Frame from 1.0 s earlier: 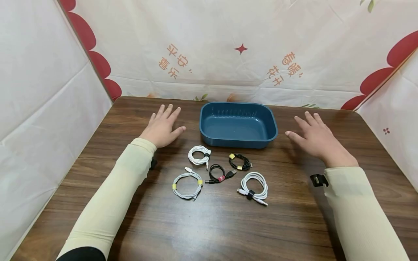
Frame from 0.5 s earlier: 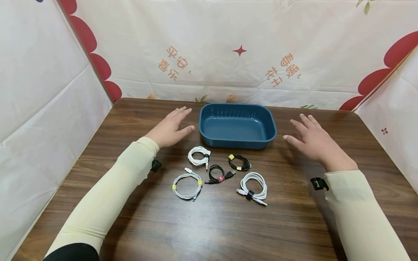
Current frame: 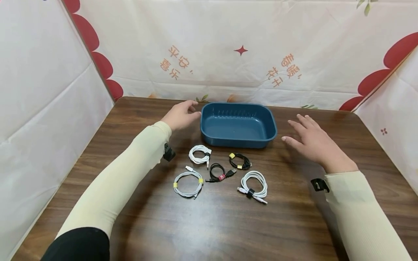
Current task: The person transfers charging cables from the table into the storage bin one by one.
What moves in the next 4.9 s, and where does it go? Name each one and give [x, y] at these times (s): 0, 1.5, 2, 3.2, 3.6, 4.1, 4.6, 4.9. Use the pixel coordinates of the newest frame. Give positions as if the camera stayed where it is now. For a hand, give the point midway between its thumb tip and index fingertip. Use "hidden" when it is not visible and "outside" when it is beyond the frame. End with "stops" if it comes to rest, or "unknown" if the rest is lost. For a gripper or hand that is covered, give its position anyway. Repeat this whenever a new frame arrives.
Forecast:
right hand: [292, 130] [285, 143] [277, 149] [263, 166] [257, 177] [252, 188] stops

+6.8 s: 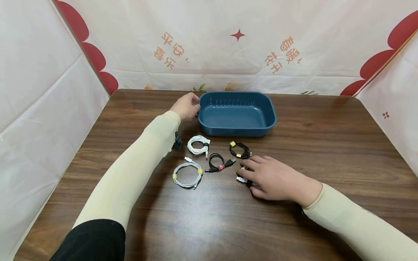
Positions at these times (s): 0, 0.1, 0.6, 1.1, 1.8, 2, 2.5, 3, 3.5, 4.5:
white coiled cable with black strap: [246, 178] [246, 178] [247, 175] [249, 169] [251, 160] [251, 156] [255, 147] [259, 139] [265, 128] [265, 118]
right hand: [250, 178] [251, 178] [253, 177] [253, 169] [254, 158] [254, 155] [257, 147] [262, 139] [268, 127] [269, 119]

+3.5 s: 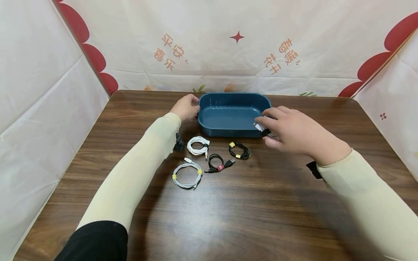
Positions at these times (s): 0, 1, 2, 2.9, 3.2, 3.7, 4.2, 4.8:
white coiled cable with black strap: [264, 128] [264, 119] [253, 115] [245, 116] [244, 116] [243, 117] [244, 120] [245, 120]
right hand: [267, 128] [268, 120] [258, 116] [249, 118] [247, 116] [246, 117] stops

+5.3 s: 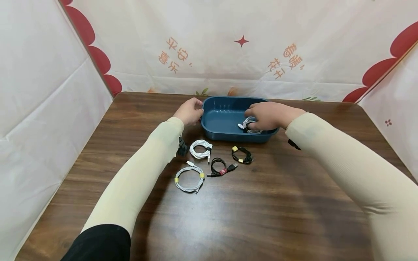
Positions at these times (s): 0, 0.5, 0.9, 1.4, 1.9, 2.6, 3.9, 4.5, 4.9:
right hand: [253, 122] [257, 119] [261, 130] [254, 143] [246, 153] [242, 159] [245, 160] [248, 159] [250, 156]

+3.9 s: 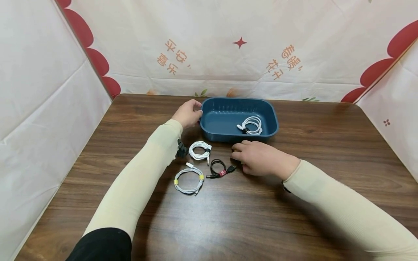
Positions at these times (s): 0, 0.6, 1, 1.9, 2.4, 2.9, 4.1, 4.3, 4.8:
black coiled cable with yellow ties: [236, 157] [238, 155] [239, 150] hidden hidden hidden [247, 122] stops
right hand: [244, 161] [247, 160] [249, 157] [243, 154] [247, 153] [250, 144] [250, 122] [248, 123] [249, 126]

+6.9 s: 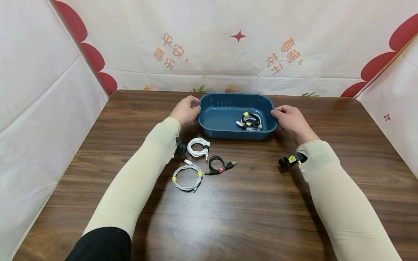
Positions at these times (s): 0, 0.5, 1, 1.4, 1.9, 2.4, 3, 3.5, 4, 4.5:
black USB cable with red tie: [219, 166] [219, 166] [219, 166] [219, 166] [219, 166] [219, 166] [228, 164] [228, 165] stops
left hand: [207, 104] [206, 105] [206, 104] [205, 99] [236, 134] [239, 154] [237, 166] [233, 166] [231, 169] [230, 170]

